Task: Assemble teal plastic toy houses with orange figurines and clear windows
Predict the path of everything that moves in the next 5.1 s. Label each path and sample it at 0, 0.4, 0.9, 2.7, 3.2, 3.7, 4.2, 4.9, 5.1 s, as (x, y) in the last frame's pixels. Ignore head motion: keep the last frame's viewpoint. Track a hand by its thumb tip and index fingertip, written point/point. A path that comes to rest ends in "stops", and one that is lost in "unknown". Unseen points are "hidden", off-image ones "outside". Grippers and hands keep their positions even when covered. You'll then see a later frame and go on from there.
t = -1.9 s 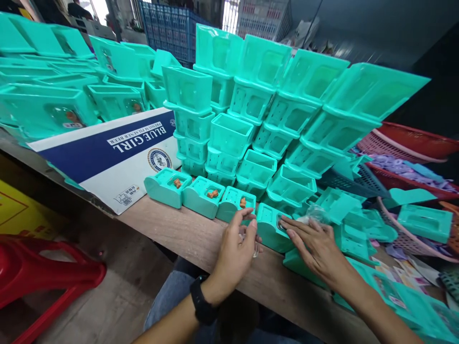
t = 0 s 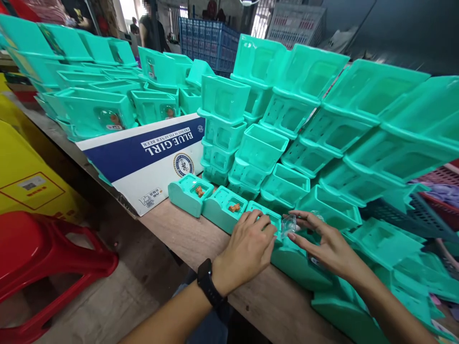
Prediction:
clear plastic window: (288, 226) (288, 225) (289, 225) (279, 233) stops
clear plastic window: hidden hidden hidden hidden hidden hidden (252, 231) (241, 216) (251, 220)
bunch of clear plastic windows: hidden hidden hidden hidden outside outside (336, 243) (277, 215) (278, 211)
left hand: (274, 237)/(279, 240) (274, 236)/(276, 242) (268, 236)/(301, 230) (275, 241)/(289, 228) unknown

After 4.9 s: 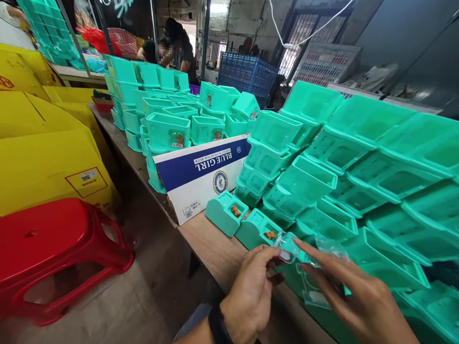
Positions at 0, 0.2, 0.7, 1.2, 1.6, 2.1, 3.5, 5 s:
teal toy house with orange figurine: (259, 232) (259, 232) (263, 244) (261, 244) (261, 245) (257, 242) (265, 237) (262, 248)
clear plastic window: (287, 248) (297, 254) (286, 237) (287, 237) (287, 239) (282, 232) (273, 238) (270, 243)
bunch of clear plastic windows: (331, 256) (328, 251) (305, 225) (301, 222) (300, 223) (293, 219) (306, 251) (286, 240)
left hand: (285, 251)/(277, 254) (293, 247)/(289, 267) (281, 253)/(289, 220) (289, 256)/(289, 234) (288, 258)/(288, 235) (285, 257)/(281, 237) (270, 240)/(267, 247) (263, 261)/(270, 254)
right hand: (307, 270)/(294, 244) (311, 260)/(296, 252) (291, 238)/(282, 239) (290, 239)/(283, 242) (291, 240)/(282, 245) (284, 236)/(282, 243) (301, 236)/(291, 239) (261, 246)/(275, 246)

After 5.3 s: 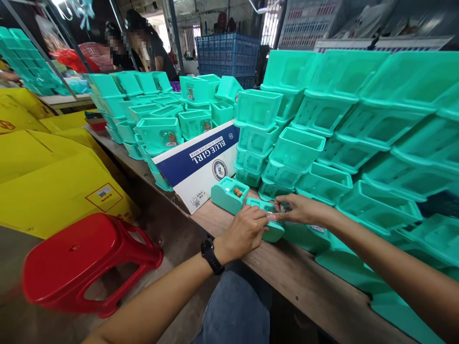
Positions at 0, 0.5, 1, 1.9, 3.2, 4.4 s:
clear plastic window: (272, 213) (269, 214) (270, 212) (266, 208) hidden (281, 211)
bunch of clear plastic windows: (285, 207) (299, 206) (281, 204) (282, 200) hidden (292, 209)
left hand: (267, 229)/(271, 229) (267, 227)/(266, 218) (266, 229)/(263, 219) (264, 226)/(261, 218) (264, 227)/(262, 219) (265, 230)/(267, 225)
right hand: (263, 221)/(279, 217) (280, 201)/(279, 203) (262, 218)/(264, 205) (264, 211)/(262, 201) unknown

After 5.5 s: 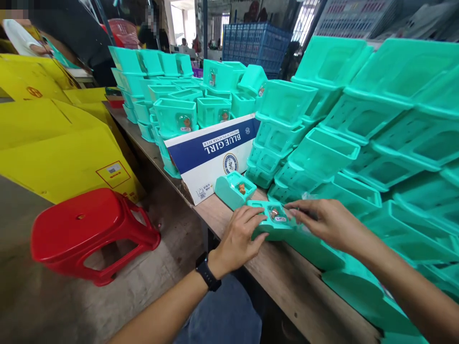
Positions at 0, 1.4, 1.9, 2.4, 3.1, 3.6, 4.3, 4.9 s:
teal toy house with orange figurine: (272, 219) (266, 242) (276, 246) (278, 254) (279, 263) (275, 263) (271, 256) (277, 234)
clear plastic window: (278, 214) hidden (301, 244) (300, 252) (283, 257) (282, 255) (279, 254) (285, 228)
bunch of clear plastic windows: (308, 210) hidden (327, 241) (327, 268) (305, 290) (307, 299) (311, 311) (308, 262)
left hand: (268, 234)/(272, 221) (264, 260)/(262, 244) (285, 268)/(278, 232) (287, 275)/(279, 236) (282, 252)/(281, 238) (282, 253)/(278, 238) (283, 246)/(276, 232) (273, 213)/(279, 216)

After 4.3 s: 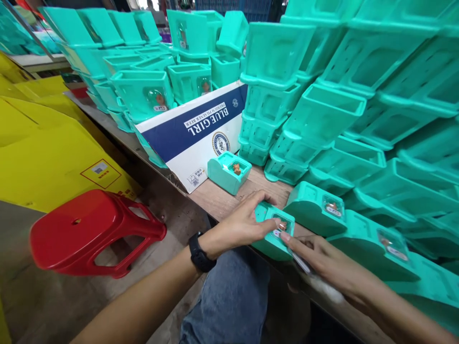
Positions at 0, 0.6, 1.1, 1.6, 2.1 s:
teal toy house with orange figurine: (273, 230) (277, 209) (272, 213) stops
clear plastic window: (280, 227) (285, 203) (281, 206) stops
bunch of clear plastic windows: (316, 277) (312, 234) (267, 192) (261, 164) (256, 171)
left hand: (284, 221)/(276, 208) (272, 189)/(277, 191) (249, 189)/(248, 195) (236, 173)/(235, 166) (244, 182)/(238, 173)
right hand: (280, 237)/(295, 262) (299, 215)/(292, 201) (257, 205)/(263, 174) (252, 167)/(257, 160) (245, 173)/(247, 174)

